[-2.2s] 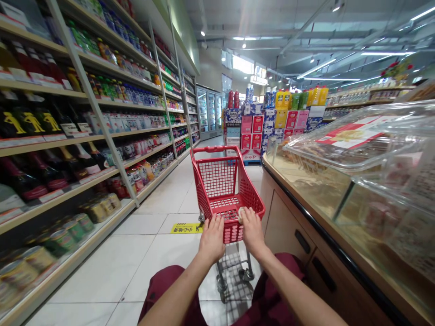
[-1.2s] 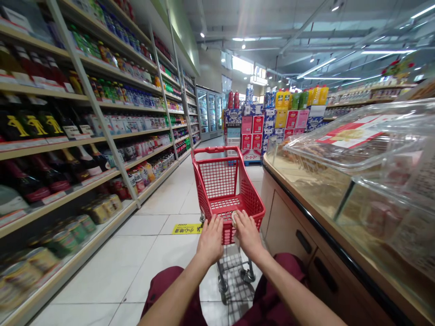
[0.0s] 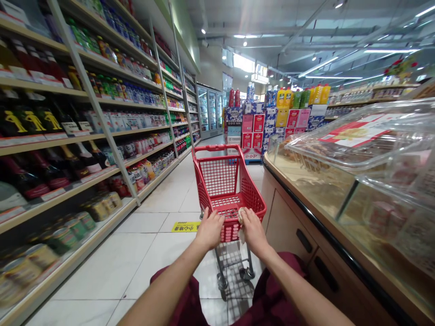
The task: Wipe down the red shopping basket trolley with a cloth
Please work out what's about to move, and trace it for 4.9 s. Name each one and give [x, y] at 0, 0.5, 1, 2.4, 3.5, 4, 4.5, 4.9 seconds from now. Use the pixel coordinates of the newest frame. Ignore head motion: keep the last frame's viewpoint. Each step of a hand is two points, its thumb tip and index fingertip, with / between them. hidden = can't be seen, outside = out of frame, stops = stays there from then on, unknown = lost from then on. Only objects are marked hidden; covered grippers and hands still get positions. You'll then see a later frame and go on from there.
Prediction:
red shopping basket trolley: [228, 200] [226, 202] [211, 210] [205, 215] [207, 218] [208, 214] [212, 216] [215, 217]
off-white cloth: [241, 223] [256, 217] [260, 211] [256, 205] [262, 209] [266, 208] [255, 208] [255, 208]
left hand: [220, 231]/[223, 219] [238, 235]/[236, 230] [206, 227]/[212, 205] [218, 229]/[218, 208] [224, 230]/[223, 208] [225, 231]/[224, 208] [214, 226]/[214, 206] [216, 226]/[218, 206]
right hand: [246, 223]/[240, 211] [262, 222]/[254, 211] [266, 213]/[258, 206] [259, 213]/[252, 203] [262, 210]/[262, 203] [266, 215]/[261, 201] [262, 216]/[256, 201] [259, 216]/[255, 201]

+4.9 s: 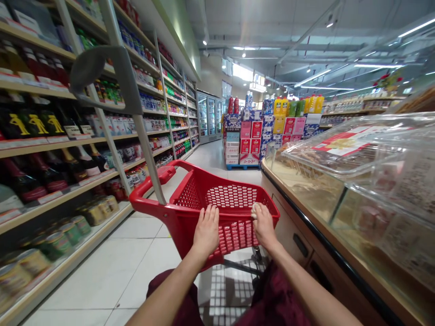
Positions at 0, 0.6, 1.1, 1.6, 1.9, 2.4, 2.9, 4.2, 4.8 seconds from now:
off-white cloth: [254, 212] [227, 212] [173, 205] [187, 207] [226, 208] [244, 210] [256, 213] [249, 212] [259, 211]
left hand: [217, 229]/[219, 210] [199, 228]/[201, 208] [160, 220]/[161, 200] [168, 219]/[169, 200] [186, 219]/[190, 201] [208, 223]/[208, 204] [209, 226]/[209, 208] [207, 232]/[208, 210] [207, 233]/[208, 210]
right hand: [259, 220]/[254, 206] [233, 219]/[226, 206] [178, 210]/[175, 196] [195, 216]/[189, 200] [228, 215]/[225, 202] [250, 217]/[245, 204] [265, 218]/[260, 206] [254, 217]/[248, 205] [263, 228]/[258, 214]

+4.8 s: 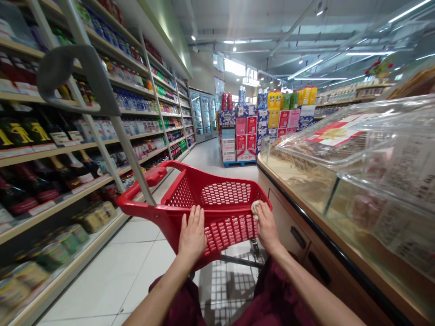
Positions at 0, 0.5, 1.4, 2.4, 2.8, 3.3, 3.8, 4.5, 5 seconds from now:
off-white cloth: [256, 208] [199, 208] [196, 207] [200, 217] [187, 208] [174, 212] [173, 211] [202, 215] [203, 215]
left hand: [203, 234]/[203, 211] [146, 219]/[145, 201] [145, 227]/[150, 205] [192, 218]/[198, 207] [181, 210]/[186, 204] [169, 213]/[176, 204] [167, 214]/[173, 202] [191, 217]/[196, 207] [190, 218]/[195, 207]
right hand: [260, 225]/[254, 211] [206, 215]/[197, 203] [198, 213]/[191, 204] [208, 223]/[200, 214] [229, 216]/[222, 210] [242, 222]/[232, 212] [245, 224]/[236, 214] stops

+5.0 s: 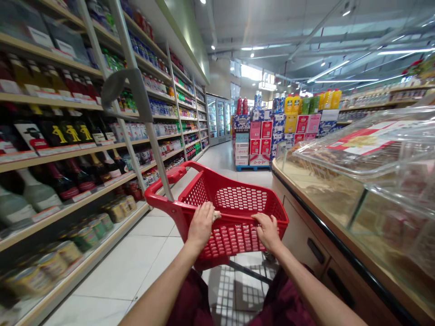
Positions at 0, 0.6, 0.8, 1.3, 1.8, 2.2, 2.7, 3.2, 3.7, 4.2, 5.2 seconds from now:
off-white cloth: [216, 215] [210, 215] [196, 210] [198, 211] [199, 212] [211, 215] [223, 219] [239, 220] [220, 222] [232, 216] [258, 216]
left hand: [204, 217]/[209, 207] [206, 217]/[212, 207] [192, 213]/[196, 202] [194, 213]/[197, 202] [196, 214]/[201, 203] [204, 217]/[210, 205] [215, 219]/[221, 209] [231, 220]/[233, 208] [214, 229]/[211, 210] stops
right hand: [260, 228]/[251, 219] [262, 229]/[252, 218] [261, 228]/[251, 218] [262, 228]/[251, 217] [263, 228]/[252, 217] [263, 228]/[252, 217] [263, 228]/[253, 218] [246, 222]/[241, 212] [225, 216]/[220, 208] [237, 219]/[231, 212] [266, 219]/[258, 211]

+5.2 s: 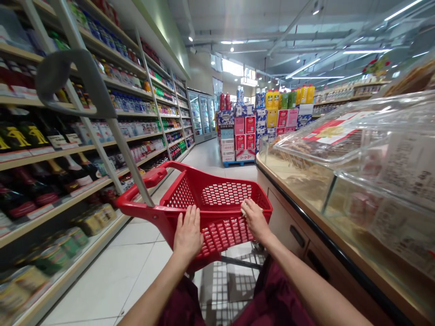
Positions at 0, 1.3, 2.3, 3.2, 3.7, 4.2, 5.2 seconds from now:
red shopping basket trolley: [206, 219] [209, 219] [209, 217] [205, 217] [196, 217] [202, 216] [204, 218]
off-white cloth: [243, 211] [257, 211] [228, 214] [255, 206] [241, 206] [240, 207] [240, 238]
left hand: [201, 230]/[198, 210] [203, 231]/[201, 210] [202, 231]/[201, 210] [203, 229]/[201, 208] [198, 227]/[194, 207] [200, 228]/[197, 208] [241, 249]/[242, 241]
right hand: [251, 213]/[243, 206] [265, 217]/[256, 205] [236, 216]/[227, 209] [260, 212]/[253, 203] [240, 207]/[233, 204] [238, 207]/[232, 203] [247, 248]/[237, 235]

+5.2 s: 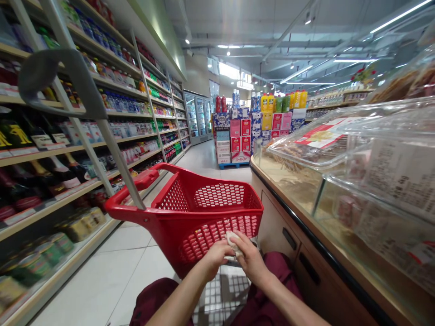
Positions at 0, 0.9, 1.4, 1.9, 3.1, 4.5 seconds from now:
off-white cloth: [232, 242] [224, 243] [236, 246] [223, 246] [235, 237] [249, 221]
left hand: [233, 253]/[235, 245] [230, 236]/[232, 234] [238, 247]/[239, 236] [225, 242]/[228, 242] [236, 243]/[236, 244] [198, 251]/[204, 231]
right hand: [239, 252]/[229, 239] [233, 242]/[230, 224] [244, 228]/[241, 222] [232, 269]/[220, 250] [242, 234]/[235, 223] [254, 232]/[244, 223]

